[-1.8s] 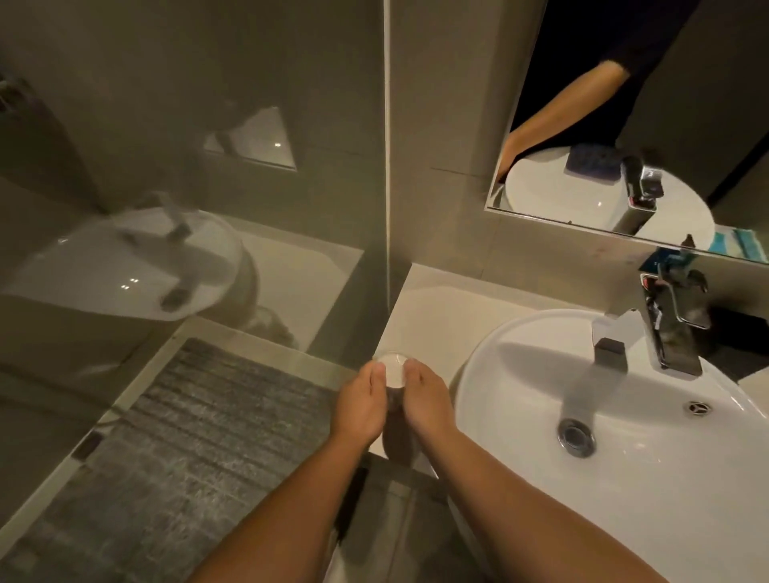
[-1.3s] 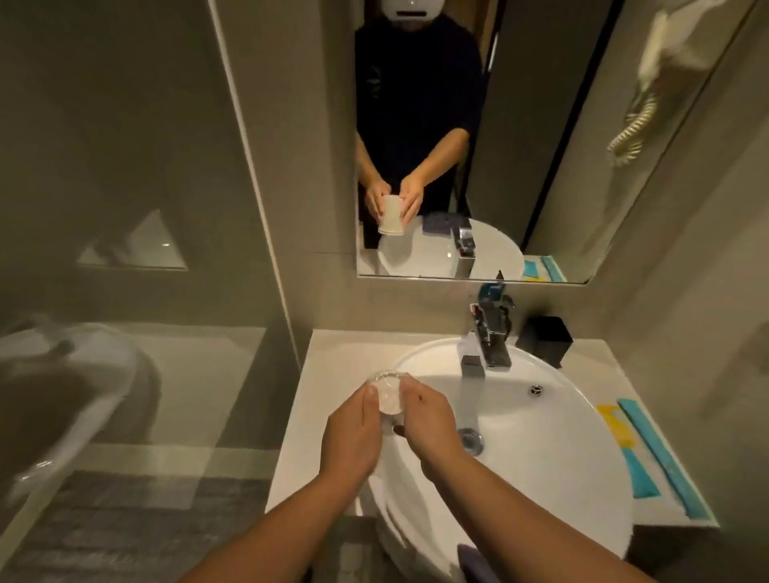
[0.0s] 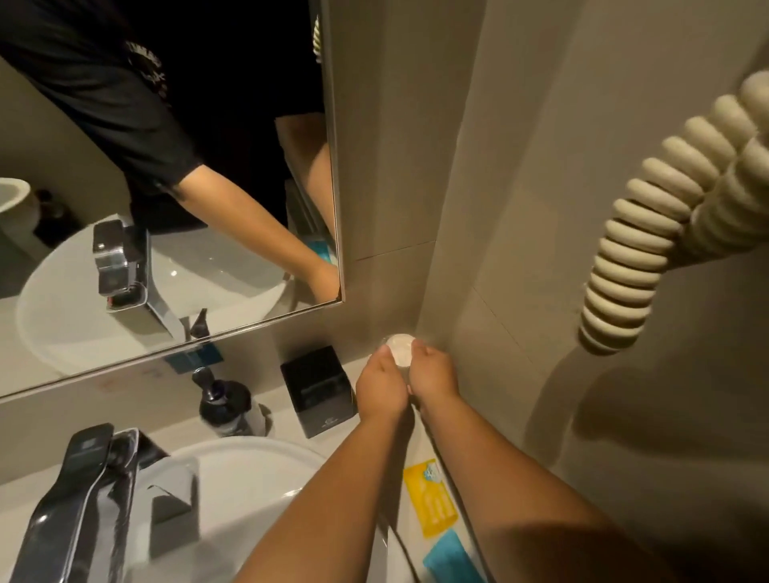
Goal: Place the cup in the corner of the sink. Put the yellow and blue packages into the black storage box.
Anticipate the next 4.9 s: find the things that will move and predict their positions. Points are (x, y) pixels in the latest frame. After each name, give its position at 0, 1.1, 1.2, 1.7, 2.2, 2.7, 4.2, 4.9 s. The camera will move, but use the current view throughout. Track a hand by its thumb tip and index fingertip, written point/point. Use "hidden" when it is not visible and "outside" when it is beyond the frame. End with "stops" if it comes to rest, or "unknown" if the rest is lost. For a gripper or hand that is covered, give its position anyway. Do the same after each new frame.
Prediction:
small yellow package: (430, 495) (430, 495) (439, 506) (444, 490) (356, 434) (291, 353) (316, 392) (316, 392)
small blue package: (452, 560) (452, 560) (448, 564) (476, 557) (383, 422) (315, 364) hidden hidden
long blue package: (485, 502) (485, 502) (485, 502) (485, 502) hidden hidden hidden (464, 474)
left hand: (378, 347)/(393, 352) (418, 467)/(411, 457) (419, 468)/(410, 465) (433, 475)/(430, 470) (349, 419)/(364, 415) (295, 360)/(294, 352) (282, 366)/(278, 364) (441, 496)/(443, 491)
right hand: (415, 341)/(400, 355) (455, 574)/(468, 566) (448, 579)/(466, 547) (470, 557)/(498, 581) (381, 432)/(378, 400) (321, 350)/(313, 355) (318, 357)/(331, 348) (482, 553)/(483, 530)

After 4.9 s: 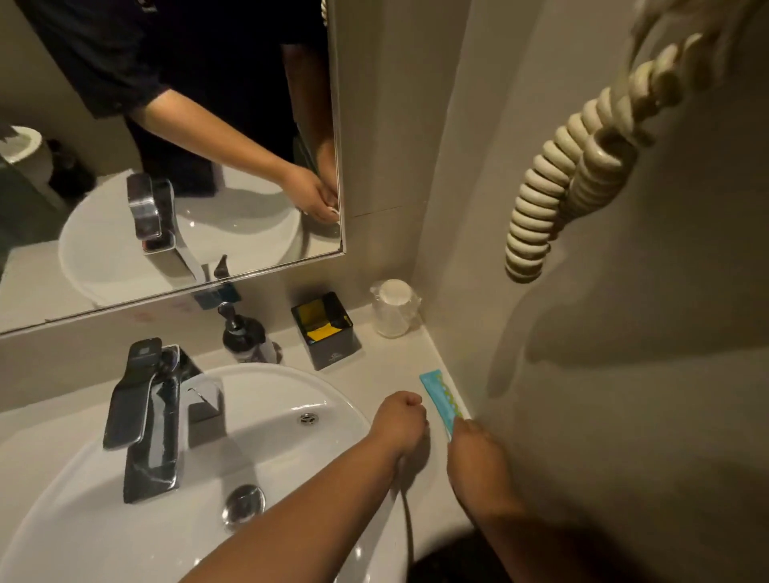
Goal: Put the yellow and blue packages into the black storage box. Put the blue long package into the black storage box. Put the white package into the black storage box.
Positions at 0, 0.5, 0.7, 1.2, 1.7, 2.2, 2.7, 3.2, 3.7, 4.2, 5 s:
long blue package: (442, 403) (435, 403) (422, 385) (316, 260) (315, 288) (314, 291) (323, 298) (306, 294) (309, 284) (309, 297) (324, 332)
left hand: (420, 415)/(422, 413) (442, 404)/(441, 416) (425, 388)/(430, 390) (311, 268)/(316, 265) (314, 308)/(319, 311) (308, 310)/(311, 319) (313, 316)/(302, 308) (299, 307)/(308, 312) (296, 291)/(306, 290) (298, 306)/(307, 307) (369, 409)/(383, 406)
right hand: (451, 460)/(454, 444) (445, 489)/(454, 460) (427, 441)/(434, 424) (327, 287)/(330, 292) (331, 315)/(341, 323) (325, 315)/(333, 322) (336, 315)/(340, 297) (317, 293)/(314, 306) (321, 284)/(315, 292) (320, 296)/(316, 291) (443, 400)/(442, 395)

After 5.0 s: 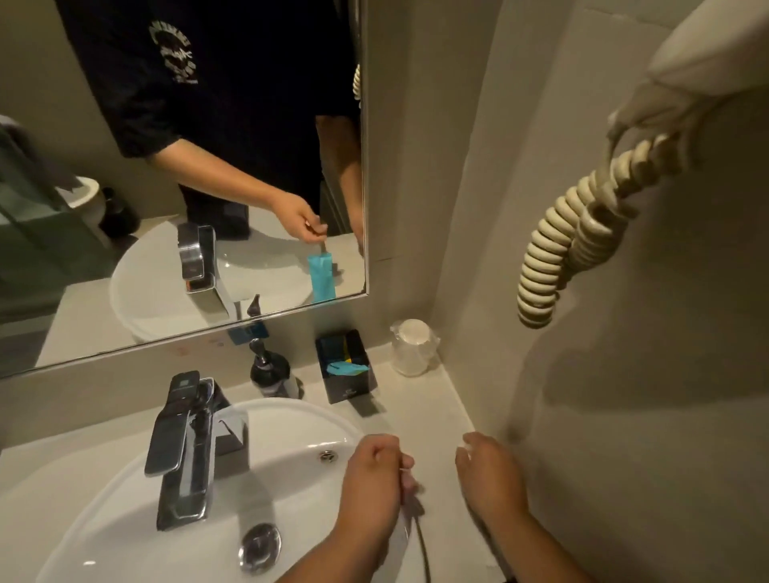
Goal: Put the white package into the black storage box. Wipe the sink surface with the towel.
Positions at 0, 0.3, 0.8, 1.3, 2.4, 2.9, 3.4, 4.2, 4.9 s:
long white package: hidden (473, 480) (469, 468) (382, 287) (350, 348) (360, 365) stops
left hand: (389, 447)/(403, 445) (460, 467)/(457, 462) (459, 449)/(459, 461) (370, 297)/(380, 296) (329, 350)/(334, 334) (315, 408)/(310, 387) outside/(250, 581) outside outside
right hand: (462, 442)/(461, 437) (493, 500)/(485, 491) (462, 483)/(477, 489) (378, 325)/(382, 334) (352, 350)/(339, 346) (395, 372)/(388, 357) outside/(313, 518) outside outside

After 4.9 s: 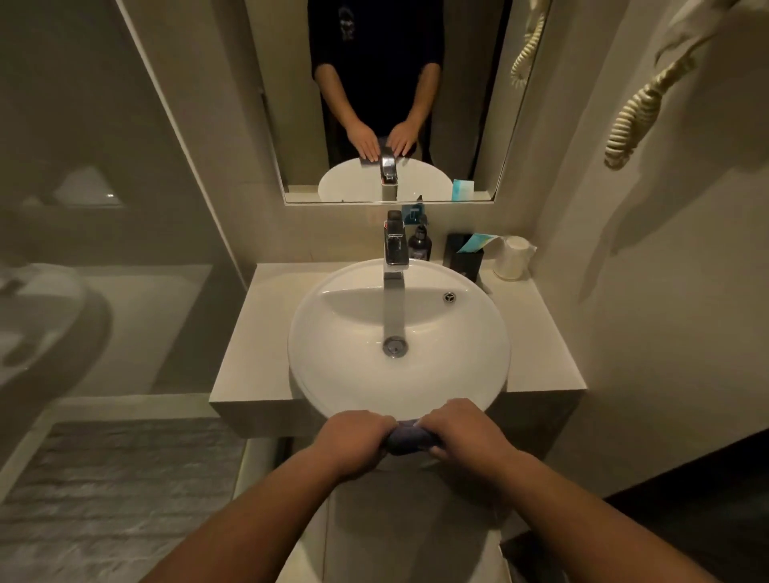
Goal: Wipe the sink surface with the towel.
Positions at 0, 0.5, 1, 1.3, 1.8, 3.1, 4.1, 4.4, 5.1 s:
dark blue towel: (408, 438) (333, 422) (247, 277) (255, 243) (286, 276) (251, 406) (311, 290) (288, 333) (255, 393)
left hand: (395, 439)/(395, 432) (326, 429)/(334, 417) (230, 288)/(240, 290) (240, 250)/(246, 245) (279, 283)/(281, 267) (236, 398)/(250, 390) (301, 291)/(316, 281) (282, 338)/(297, 326) (242, 381)/(255, 373)
right hand: (418, 441)/(414, 431) (347, 406)/(345, 398) (330, 288)/(340, 280) (328, 275)/(341, 269) (340, 278)/(345, 276) stops

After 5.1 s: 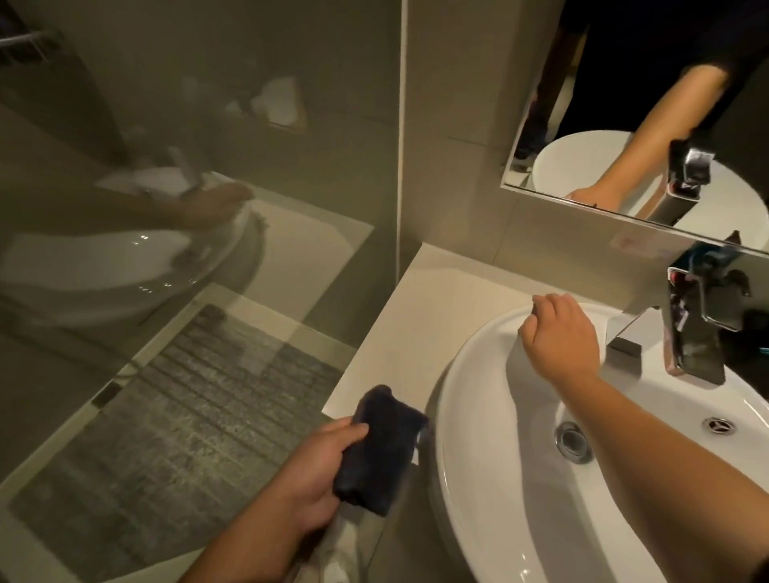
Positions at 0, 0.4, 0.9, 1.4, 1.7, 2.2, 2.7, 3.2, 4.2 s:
dark blue towel: (379, 448) (453, 225) (499, 299) (406, 390) (407, 494) outside outside outside outside
left hand: (370, 431)/(389, 426) (445, 246)/(453, 234) (485, 308)/(512, 301) (403, 408)/(426, 381) (393, 518)/(415, 496) outside/(580, 560) outside outside outside/(569, 559)
right hand: (537, 317)/(539, 314) (537, 318)/(538, 310) (539, 320)/(540, 307) (536, 319)/(539, 311) (520, 371)/(526, 353) (615, 512)/(571, 538) outside unknown

